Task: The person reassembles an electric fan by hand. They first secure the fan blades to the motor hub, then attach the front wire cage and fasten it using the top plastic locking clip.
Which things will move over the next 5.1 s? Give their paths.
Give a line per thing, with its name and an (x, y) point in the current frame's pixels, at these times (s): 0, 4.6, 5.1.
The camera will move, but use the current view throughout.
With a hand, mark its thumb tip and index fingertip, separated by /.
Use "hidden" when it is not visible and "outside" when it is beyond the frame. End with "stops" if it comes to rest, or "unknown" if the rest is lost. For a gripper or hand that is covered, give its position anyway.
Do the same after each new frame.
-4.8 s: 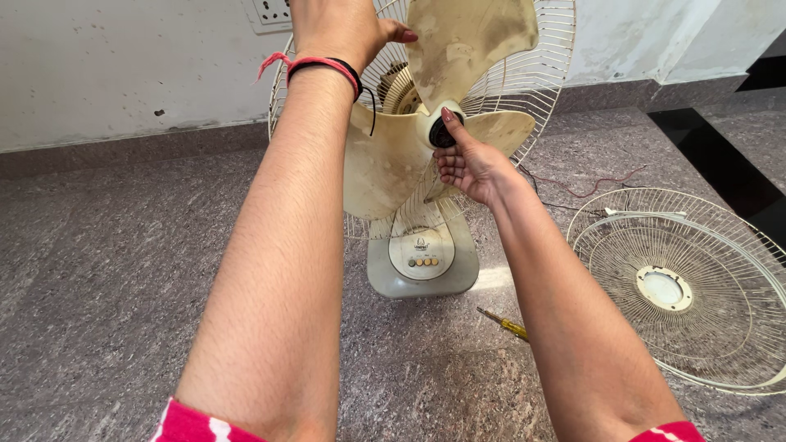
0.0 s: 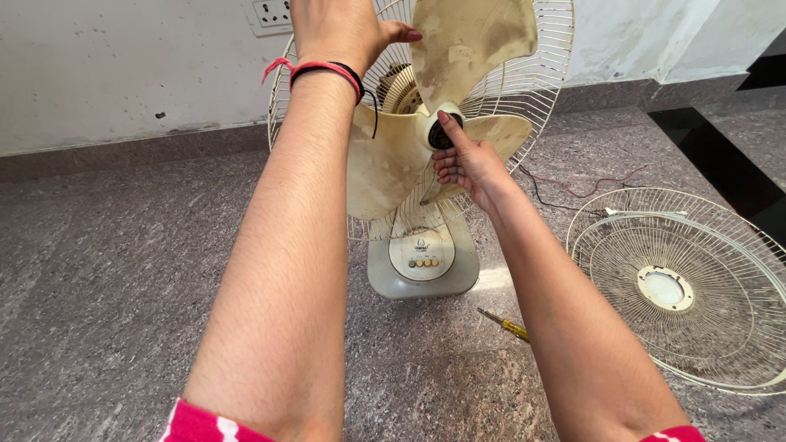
left hand: (415, 31)/(364, 1) (379, 14)/outside (453, 85)/(419, 21)
right hand: (446, 117)/(439, 157) (485, 106)/(470, 146) (508, 110)/(517, 128)

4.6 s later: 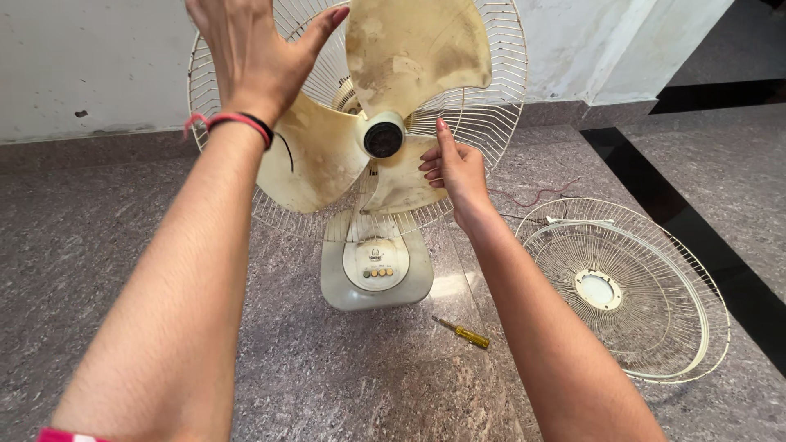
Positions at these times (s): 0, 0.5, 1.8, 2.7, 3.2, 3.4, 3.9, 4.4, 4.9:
left hand: (339, 28)/outside (411, 101)/(377, 38) (555, 213)/(563, 171) (548, 272)/(557, 240) (539, 322)/(551, 288) (538, 325)/(550, 290) (532, 326)/(549, 291) (533, 321)/(542, 285) (541, 305)/(531, 316)
right hand: (442, 124)/(427, 160) (462, 128)/(471, 146) (565, 187)/(580, 183) (556, 276)/(572, 266) (546, 317)/(550, 314) (554, 335)/(556, 331) (565, 340)/(559, 339) (567, 338)/(568, 335) (546, 316)/(552, 316)

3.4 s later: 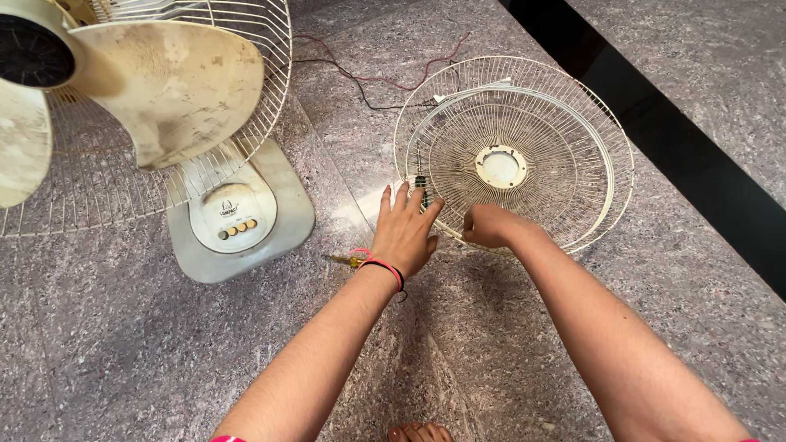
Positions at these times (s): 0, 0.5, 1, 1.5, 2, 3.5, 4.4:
left hand: (436, 240)/(440, 198) (431, 243)/(439, 199) (432, 236)/(432, 195) (445, 213)/(438, 226) (437, 212)/(439, 229) (403, 209)/(399, 219) (386, 213)/(380, 211)
right hand: (465, 239)/(468, 233) (478, 240)/(472, 240) (475, 239)/(477, 235) (448, 225)/(456, 221) (520, 198)/(553, 175) (574, 213)/(607, 194) (612, 200)/(618, 205)

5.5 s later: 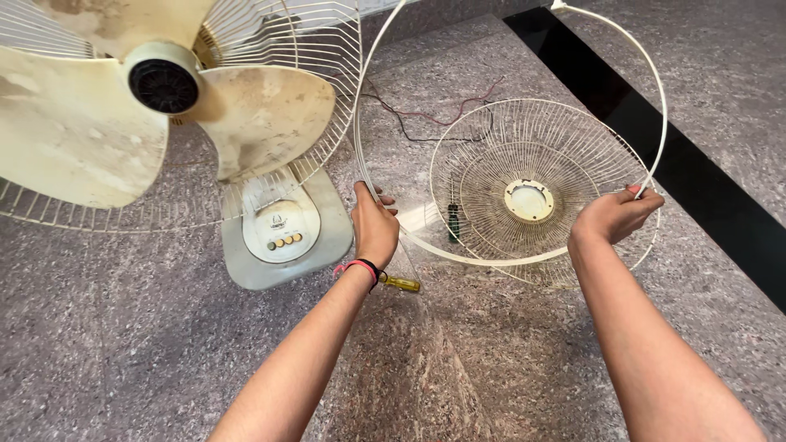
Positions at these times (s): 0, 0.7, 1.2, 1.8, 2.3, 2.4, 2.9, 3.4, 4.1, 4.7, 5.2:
white plastic rim ring: (511, 130) (452, 93) (394, 68) (284, 28) (198, 13) (151, 12) (148, 124) (91, 39) (138, 17) (134, 9) (129, 8)
left hand: (379, 206)/(376, 192) (317, 196)/(316, 183) (259, 196)/(256, 181) (177, 217)/(159, 203) (135, 240)/(113, 226) (130, 250)/(103, 237) (137, 273)/(109, 267) (154, 275)/(136, 272) (168, 256)/(150, 259) (165, 246)/(144, 247) (164, 247)/(142, 247)
right hand: (637, 189)/(636, 191) (590, 151)/(584, 153) (549, 127)/(543, 128) (503, 99)/(492, 107) (464, 96)/(462, 97) (455, 93)/(453, 95) (432, 109)/(429, 110) (428, 111)/(430, 112) (423, 114)/(425, 115) (423, 106)/(423, 109) (421, 105)/(422, 109)

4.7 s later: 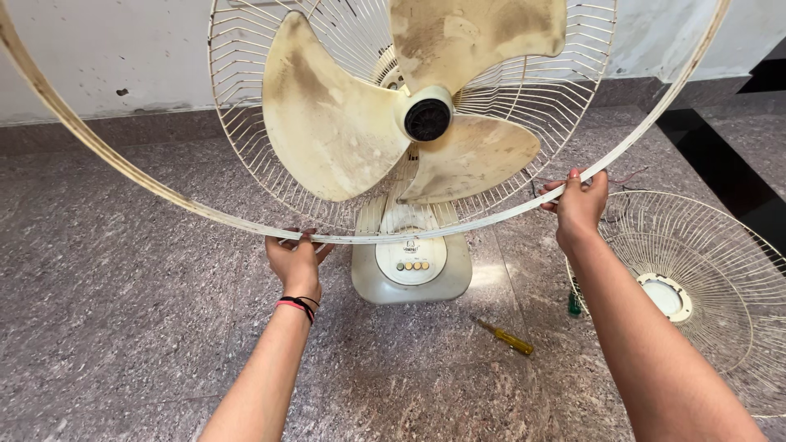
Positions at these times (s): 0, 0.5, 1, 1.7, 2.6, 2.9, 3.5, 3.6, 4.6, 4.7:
white plastic rim ring: (366, 37) (363, 36) (379, 38) (375, 47) (396, 48) (400, 49) (403, 50) (408, 49) (404, 52) (401, 53)
left hand: (309, 234)/(292, 229) (308, 234)/(290, 229) (305, 232)/(289, 222) (311, 227)/(294, 217) (306, 222)/(294, 210) stops
right hand: (577, 171)/(575, 174) (575, 170)/(574, 174) (574, 169)/(571, 171) (570, 163)/(569, 166) (572, 153)/(563, 159) (573, 150)/(561, 157) (570, 145)/(560, 149) (572, 144)/(560, 147) (570, 138)/(554, 150) (570, 137)/(553, 146)

